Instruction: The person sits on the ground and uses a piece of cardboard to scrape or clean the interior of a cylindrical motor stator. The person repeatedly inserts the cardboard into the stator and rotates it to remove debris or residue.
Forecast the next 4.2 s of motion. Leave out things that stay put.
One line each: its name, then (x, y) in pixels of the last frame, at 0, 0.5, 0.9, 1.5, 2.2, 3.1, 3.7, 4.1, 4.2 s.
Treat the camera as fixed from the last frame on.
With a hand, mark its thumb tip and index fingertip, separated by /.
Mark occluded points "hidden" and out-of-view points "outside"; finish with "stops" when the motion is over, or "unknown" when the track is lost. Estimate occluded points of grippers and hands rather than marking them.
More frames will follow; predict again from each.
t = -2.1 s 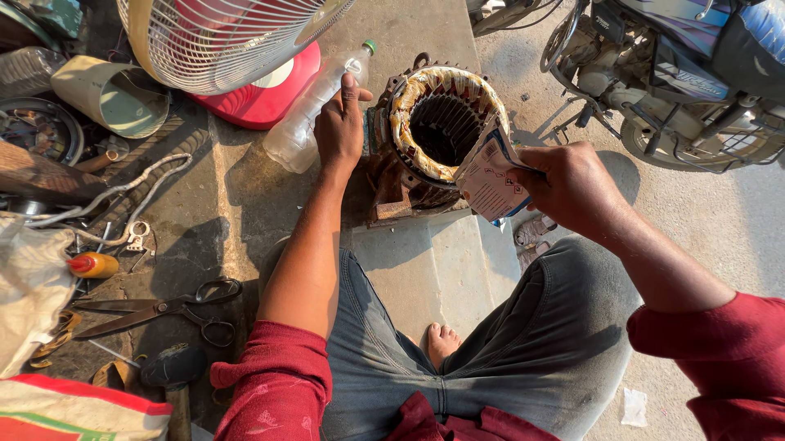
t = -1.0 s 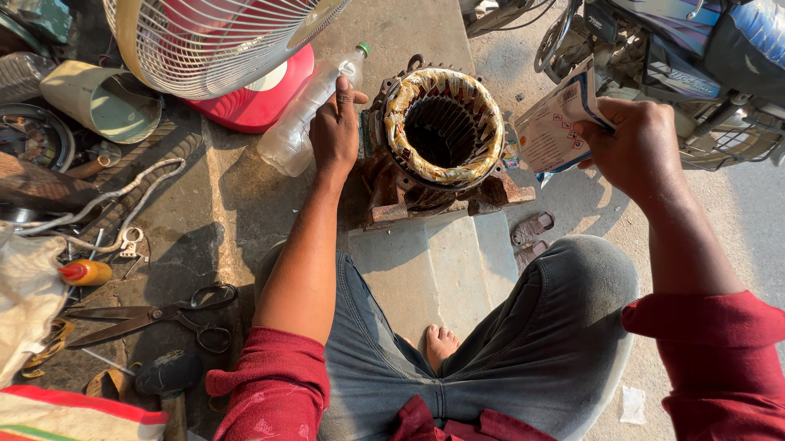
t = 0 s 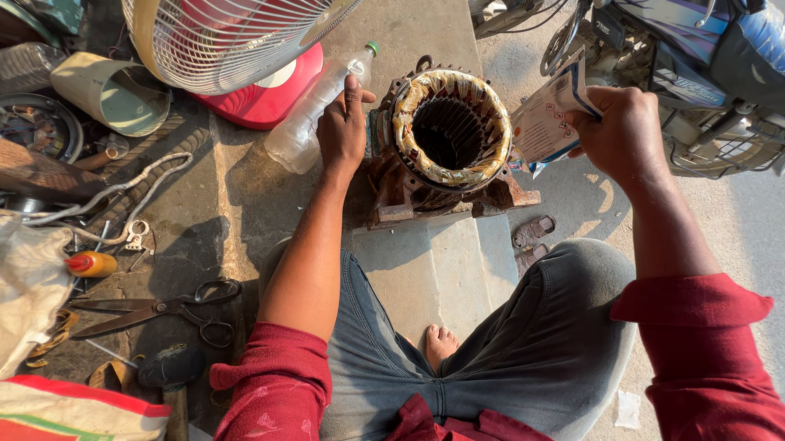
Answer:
white and blue printed packet: (549, 116) (523, 87) (478, 81) (452, 136) (456, 88) (483, 80) (461, 75) (512, 66) (521, 71)
right hand: (568, 111)/(570, 112) (541, 82)/(541, 81) (495, 75)/(497, 76) (470, 132)/(467, 124) (470, 82)/(468, 77) (500, 69)/(500, 65) (478, 64)/(474, 53) (532, 58)/(530, 49) (541, 63)/(538, 53)

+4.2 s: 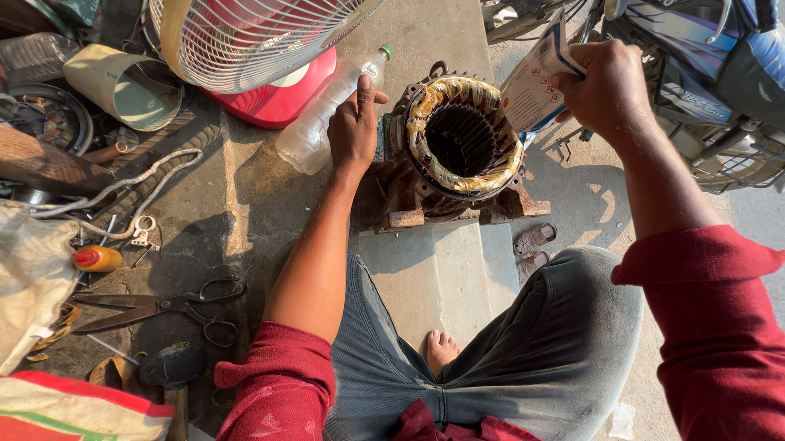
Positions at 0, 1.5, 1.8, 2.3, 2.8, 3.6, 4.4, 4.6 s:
white and blue printed packet: (537, 81) (496, 182) (483, 180) (486, 179) (470, 160) (462, 136) (505, 97) (524, 95)
right hand: (558, 75)/(555, 65) (510, 181)/(507, 173) (500, 179)/(495, 169) (505, 179)/(498, 164) (488, 160)/(488, 152) (479, 134)/(475, 121) (522, 90)/(518, 78) (543, 89)/(539, 76)

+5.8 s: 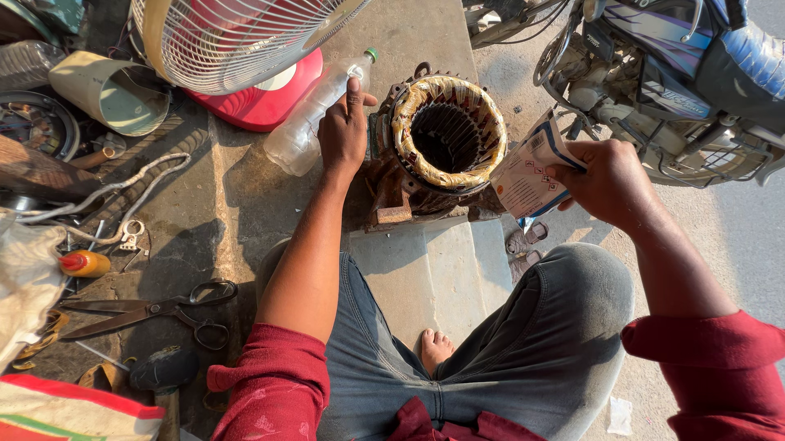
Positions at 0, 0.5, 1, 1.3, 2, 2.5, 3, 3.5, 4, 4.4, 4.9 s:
white and blue printed packet: (532, 172) (486, 170) (498, 177) (532, 187) (556, 134) (544, 99) (495, 93) (463, 119) (474, 167) (498, 184) (545, 155)
right hand: (550, 170)/(546, 156) (504, 168)/(499, 160) (518, 179)/(512, 166) (550, 191)/(547, 178) (574, 137)/(574, 127) (559, 92)/(558, 88) (514, 86)/(511, 76) (481, 118)/(478, 106) (492, 166)/(486, 155) (518, 189)/(515, 174) (559, 157)/(557, 151)

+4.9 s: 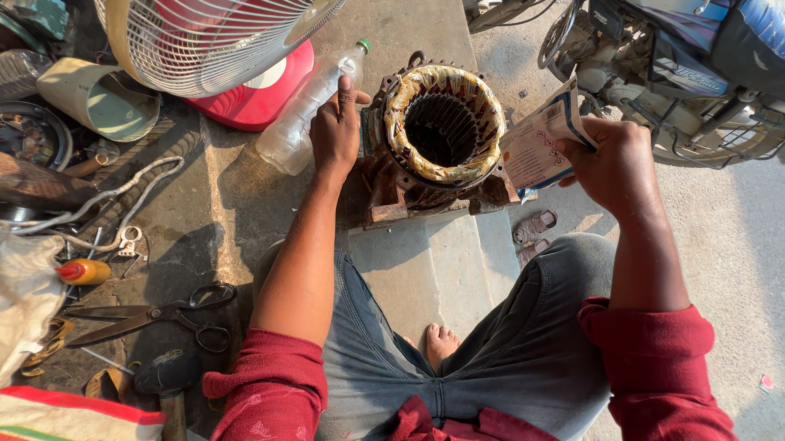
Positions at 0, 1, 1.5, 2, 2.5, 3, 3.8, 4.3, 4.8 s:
white and blue printed packet: (543, 141) (508, 84) (479, 82) (461, 89) (451, 97) (447, 125) (507, 163) (552, 127) (533, 89)
right hand: (558, 142)/(556, 136) (523, 79)/(521, 68) (494, 76)/(490, 66) (476, 85)/(472, 76) (469, 95)/(466, 85) (464, 122)/(461, 111) (527, 165)/(526, 151) (569, 124)/(567, 113) (551, 87)/(548, 82)

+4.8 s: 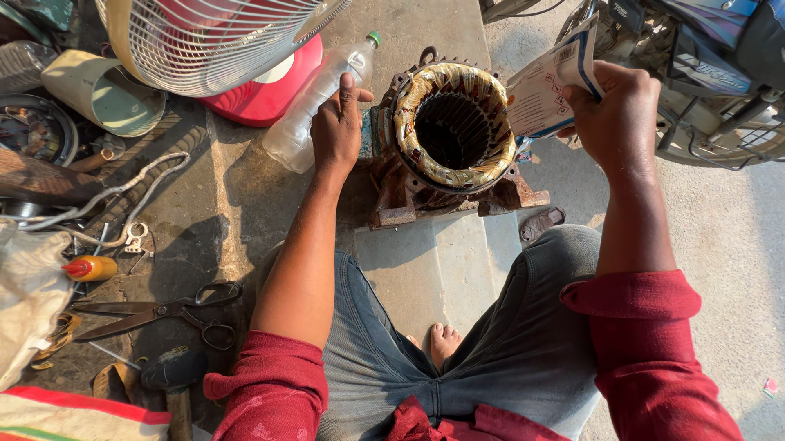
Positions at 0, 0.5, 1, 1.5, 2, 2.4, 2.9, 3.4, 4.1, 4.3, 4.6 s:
white and blue printed packet: (549, 86) (490, 75) (452, 109) (464, 156) (525, 176) (564, 144) (561, 127) (565, 119) (555, 100) (549, 88) (542, 85)
right hand: (569, 83)/(566, 78) (508, 74)/(503, 72) (472, 111)/(471, 98) (488, 160)/(480, 145) (546, 178)/(552, 174) (586, 148)/(581, 135) (579, 127)/(576, 116) (581, 121)/(578, 110) (572, 97)/(570, 89) (567, 86)/(564, 79) (560, 80)/(558, 70)

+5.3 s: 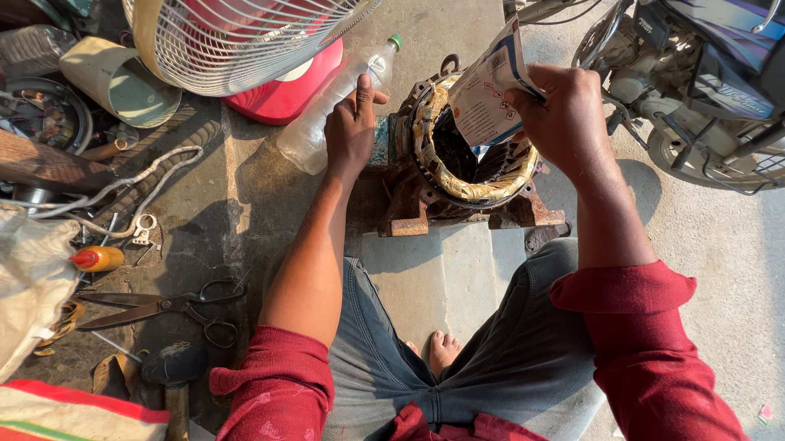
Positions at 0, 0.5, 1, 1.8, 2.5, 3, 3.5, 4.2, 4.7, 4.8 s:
white and blue printed packet: (489, 92) (479, 158) (526, 202) (585, 167) (573, 178) (573, 172) (585, 152) (573, 100) (548, 77) (543, 76)
right hand: (509, 92)/(511, 83) (504, 165)/(502, 147) (552, 210)/(544, 191) (604, 170)/(600, 160) (594, 184)/(590, 169) (595, 174)/(591, 162) (606, 152)/(603, 141) (592, 95)/(589, 87) (569, 68)/(566, 62) (564, 69)/(560, 60)

